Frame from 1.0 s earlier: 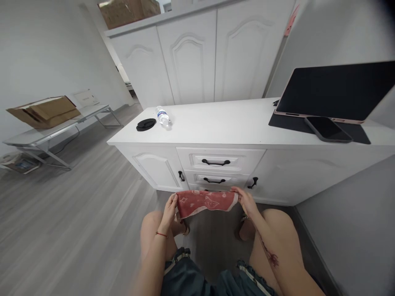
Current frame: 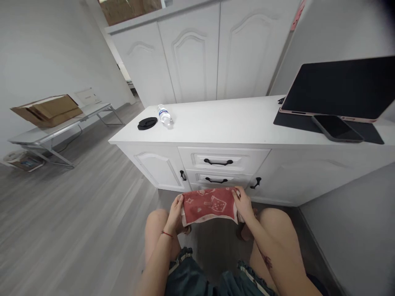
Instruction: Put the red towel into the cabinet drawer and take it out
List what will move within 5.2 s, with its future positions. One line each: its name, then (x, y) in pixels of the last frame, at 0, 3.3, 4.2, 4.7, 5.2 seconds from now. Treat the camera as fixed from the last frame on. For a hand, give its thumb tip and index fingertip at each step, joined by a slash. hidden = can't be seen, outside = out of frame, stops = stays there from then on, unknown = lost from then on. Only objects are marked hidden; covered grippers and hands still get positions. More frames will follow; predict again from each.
red patterned towel: (209, 205) hidden hidden (174, 231) (175, 230)
white drawer with black handle: (220, 159) (219, 186) (220, 191) stops
right hand: (232, 191)/(232, 189) (218, 195)/(217, 197) (219, 203)/(216, 202) stops

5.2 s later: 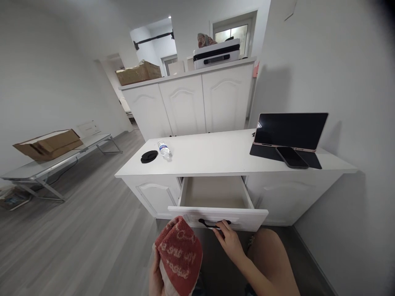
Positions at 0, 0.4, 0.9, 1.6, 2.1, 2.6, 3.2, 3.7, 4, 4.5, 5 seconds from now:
red patterned towel: (180, 256) (180, 256) (170, 258) (149, 240) (170, 201) (170, 196) (174, 186) (168, 185) (167, 191) (174, 194) (183, 180)
white drawer with black handle: (216, 217) (216, 217) (216, 219) (218, 230) stops
left hand: (158, 247)/(170, 236) (158, 247)/(169, 241) (147, 251)/(159, 242) (140, 226)/(150, 214) (159, 193)/(161, 186) (162, 185)/(168, 183) (168, 174)/(169, 177) (162, 175)/(164, 176) (162, 176)/(164, 180) (173, 181)/(173, 183) (184, 175)/(183, 177)
right hand: (216, 229)/(214, 228) (216, 229)/(214, 227) (215, 231)/(214, 230) (217, 243)/(215, 241) (217, 243)/(214, 242) (217, 243)/(215, 242) (218, 244)/(214, 240) (233, 221)/(231, 217) (227, 226)/(232, 225) stops

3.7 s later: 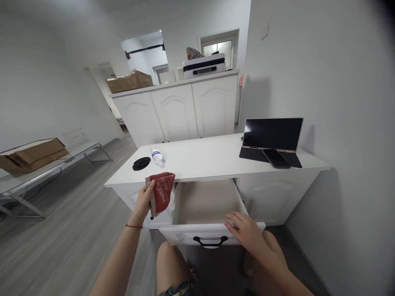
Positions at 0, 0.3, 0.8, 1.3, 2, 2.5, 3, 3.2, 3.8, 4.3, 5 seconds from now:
red patterned towel: (161, 192) (160, 198) (167, 201) (176, 186) (195, 210) (194, 212) (194, 212) (191, 212) (191, 208) (191, 194) (203, 188)
left hand: (155, 182)/(157, 183) (155, 183)/(157, 186) (166, 187)/(166, 190) (177, 181)/(176, 182) (203, 228)/(203, 227) (189, 223)/(190, 225) (205, 261)/(201, 252) (202, 245)/(200, 246) (202, 240)/(204, 243) (203, 239)/(203, 245) (203, 240)/(202, 249)
right hand: (225, 223)/(224, 219) (221, 229)/(225, 227) (222, 229)/(227, 228) (222, 228)/(227, 228) (222, 229)/(227, 227) (222, 229)/(226, 228) (205, 217)/(196, 212) (201, 225)/(191, 222) (196, 221)/(191, 220) (194, 201)/(188, 200) (205, 194)/(200, 190)

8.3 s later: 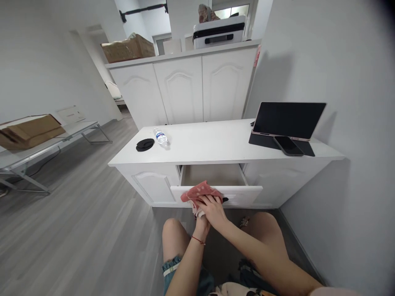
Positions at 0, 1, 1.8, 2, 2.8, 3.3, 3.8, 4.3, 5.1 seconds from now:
red patterned towel: (201, 194) (246, 201) (233, 206) (228, 208) (224, 204) (221, 202) hidden hidden (230, 231)
white drawer with black handle: (217, 193) (215, 194) (215, 194) (216, 194) (216, 195) (215, 193) (215, 195) (214, 187) (212, 172)
left hand: (213, 200)/(213, 197) (209, 201)/(207, 204) (208, 201)/(207, 204) (209, 200)/(207, 204) (190, 225)/(189, 228) (214, 207)/(211, 203) (212, 202)/(210, 203) (211, 193)/(209, 195) (211, 175)/(207, 179)
right hand: (200, 207)/(194, 200) (239, 210)/(242, 198) (223, 204)/(228, 202) (218, 206)/(220, 203) unknown

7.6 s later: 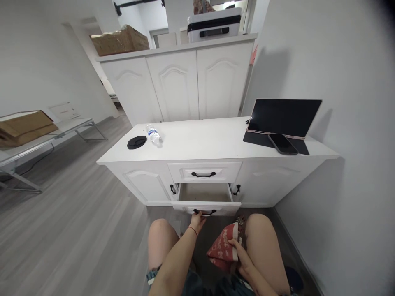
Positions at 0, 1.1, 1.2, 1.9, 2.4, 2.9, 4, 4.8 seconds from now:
red patterned towel: (225, 247) (226, 205) (226, 205) (220, 204) (220, 204) (219, 204) (201, 212) (192, 202)
white drawer with black handle: (206, 208) (206, 227) stops
left hand: (202, 210)/(200, 211) (204, 229)/(201, 230) (204, 231)/(201, 231) unknown
right hand: (227, 241)/(228, 239) (232, 203)/(230, 201) (230, 200)/(228, 199) (222, 205)/(222, 200) (222, 206)/(222, 203) (222, 207)/(221, 202) (204, 221)/(197, 219) (195, 210)/(188, 209)

